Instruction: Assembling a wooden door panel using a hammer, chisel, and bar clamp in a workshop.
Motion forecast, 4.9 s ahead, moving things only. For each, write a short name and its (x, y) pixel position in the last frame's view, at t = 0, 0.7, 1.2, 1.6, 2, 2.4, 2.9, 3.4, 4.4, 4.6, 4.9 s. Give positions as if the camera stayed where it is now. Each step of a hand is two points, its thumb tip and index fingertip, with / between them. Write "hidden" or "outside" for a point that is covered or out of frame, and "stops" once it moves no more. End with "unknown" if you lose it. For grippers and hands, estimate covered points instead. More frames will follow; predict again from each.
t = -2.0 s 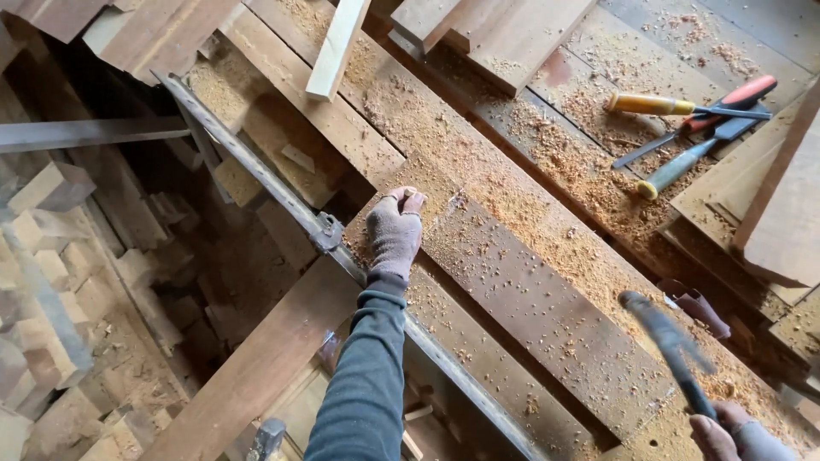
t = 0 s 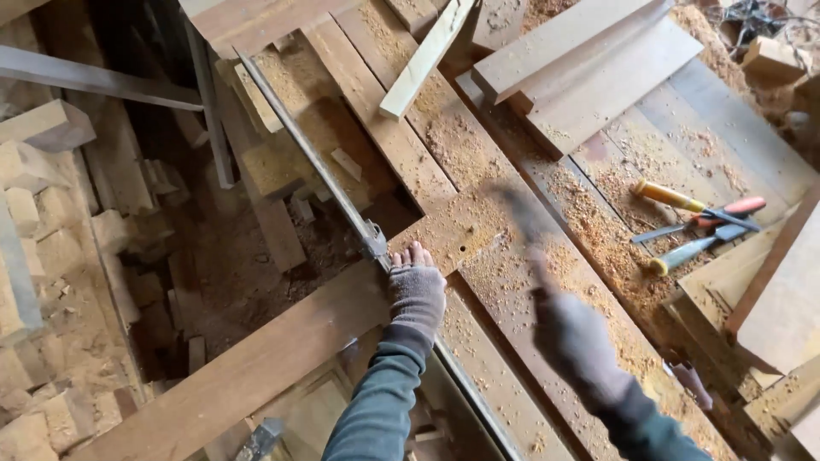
black claw hammer: (533, 237) (521, 222) (500, 241) (523, 253) (536, 242) (543, 242) (527, 280) (564, 389) (579, 417) stops
small wooden peg: hidden hidden hidden hidden hidden hidden hidden (378, 411) outside outside outside
left hand: (443, 278)/(424, 246) (449, 278)/(429, 245) (450, 278)/(426, 247) (449, 280)/(427, 249) (448, 279)/(427, 248) (449, 279)/(427, 246) (444, 275)/(428, 246) (404, 425)/(403, 414) outside outside outside
right hand: (563, 292)/(559, 256) (539, 286)/(531, 235) (517, 290)/(513, 236) (532, 301)/(536, 253) (543, 292)/(560, 241) (541, 295)/(552, 252) (548, 323)/(541, 287) outside outside outside outside

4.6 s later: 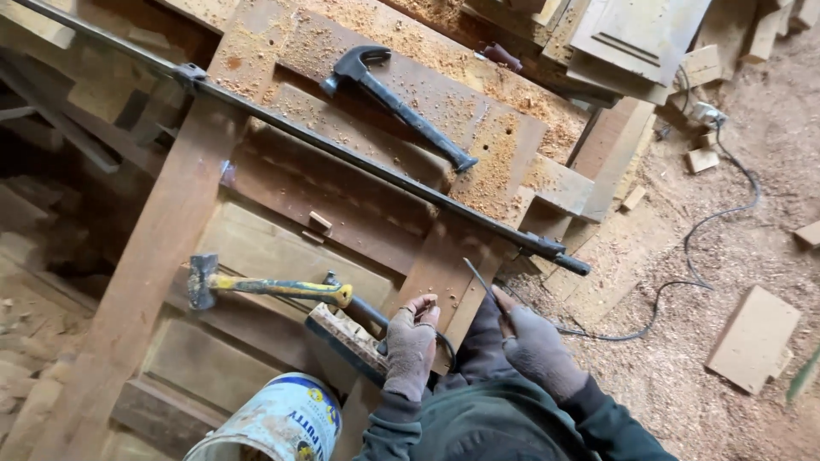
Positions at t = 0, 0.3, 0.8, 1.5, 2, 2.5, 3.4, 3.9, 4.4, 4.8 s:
red-handled chisel: (507, 320) (487, 310) (535, 345) (533, 354) (539, 353) (532, 356) (527, 350) stops
small wooden peg: (428, 301) (427, 301) (478, 322) (477, 325) (480, 319) (473, 313) (475, 316) (473, 320) (472, 321) (473, 313)
left hand: (436, 308)/(436, 297) (433, 308)/(439, 306) (483, 319)/(488, 321) (483, 321)/(490, 323) (486, 322)/(488, 318) stops
right hand: (511, 332)/(489, 284) (478, 305)/(467, 283) (523, 347)/(507, 313) (519, 358)/(500, 322) (521, 346)/(508, 318) (513, 357)/(500, 321) (510, 344)/(500, 316) (509, 353)/(495, 318) stops

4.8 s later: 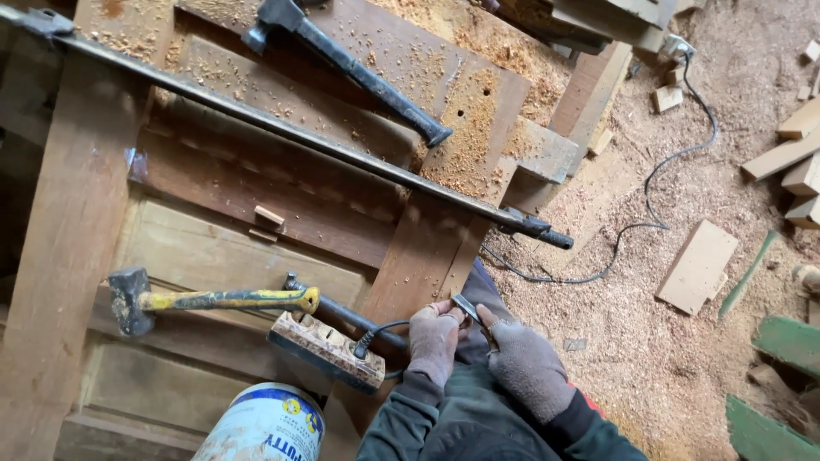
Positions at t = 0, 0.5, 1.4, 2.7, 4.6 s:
black claw hammer: (348, 67) (348, 67) (348, 67) (319, 40) outside
red-handled chisel: (512, 348) (512, 348) (496, 314) hidden hidden
small wooden peg: (452, 301) (454, 302) (397, 296) outside hidden
left hand: (462, 310)/(467, 302) (462, 308)/(469, 301) (404, 296)/(397, 295) outside (162, 118)/(157, 122)
right hand: (498, 345)/(479, 307) (497, 341)/(482, 305) (472, 320)/(465, 278) (333, 80)/(329, 75) outside

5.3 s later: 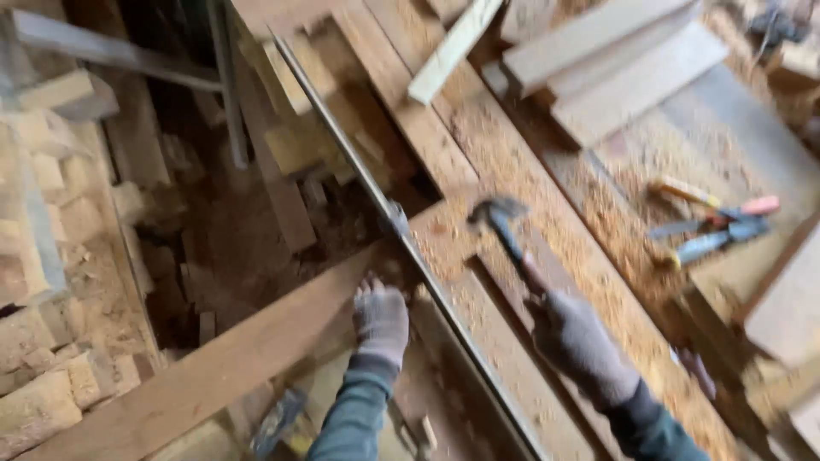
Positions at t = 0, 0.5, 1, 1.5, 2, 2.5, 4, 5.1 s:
black claw hammer: (511, 246) (507, 267) (520, 268) (519, 268) (524, 255) (535, 267) (593, 413) (593, 413)
small wooden peg: (429, 432) (429, 432) (429, 432) (429, 432) (429, 432) (429, 432) outside outside
left hand: (395, 300)/(386, 298) (400, 295)/(387, 296) (395, 302)/(383, 295) (398, 303)/(381, 297) (403, 304)/(382, 299) (404, 306)/(383, 300) outside outside
right hand: (532, 312)/(523, 259) (529, 314)/(520, 267) (536, 319)/(535, 272) (538, 319)/(532, 272) (532, 316)/(533, 264) (533, 324)/(539, 277) outside outside

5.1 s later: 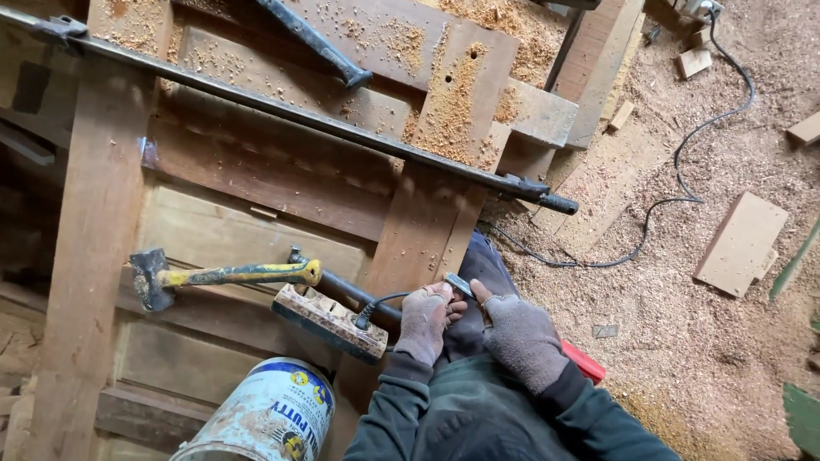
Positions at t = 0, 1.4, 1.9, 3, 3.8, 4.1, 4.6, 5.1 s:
small wooden peg: (445, 287) (441, 276) (441, 274) (439, 271) (445, 267) stops
right hand: (484, 312)/(472, 284) (465, 311)/(473, 276) (482, 308)/(477, 282) (487, 322)/(478, 279) (484, 300)/(480, 279) (487, 313)/(478, 280) (480, 306)/(479, 276) (489, 302)/(487, 282)

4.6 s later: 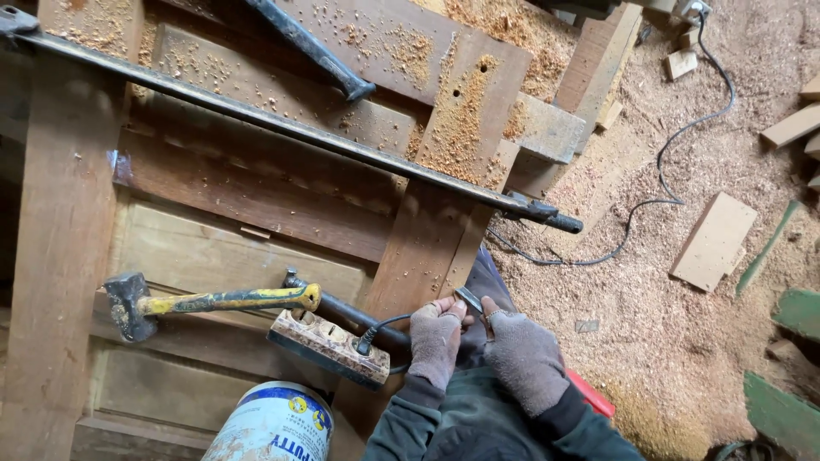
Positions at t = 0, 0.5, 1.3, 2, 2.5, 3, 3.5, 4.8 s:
black claw hammer: (304, 42) (304, 42) (304, 42) (304, 42) outside outside (603, 142) (512, 95)
red-handled chisel: (521, 343) (527, 347) (522, 346) (404, 277) (357, 273) stops
small wooden peg: (455, 297) (455, 295) (452, 300) (391, 339) (405, 257) (425, 141) (447, 83) hidden
left hand: (462, 300)/(469, 299) (463, 302)/(461, 297) (465, 302)/(461, 298) (399, 341)/(384, 329) (392, 304)/(388, 292) (436, 139)/(432, 130) (450, 87)/(452, 83) (460, 151)/(420, 120)
right hand: (486, 330)/(483, 298) (495, 327)/(491, 303) (490, 328)/(483, 304) (400, 275)/(372, 241) (296, 56)/(288, 18) (523, 79)/(526, 55) (607, 184)/(604, 171) (570, 150)/(532, 87)

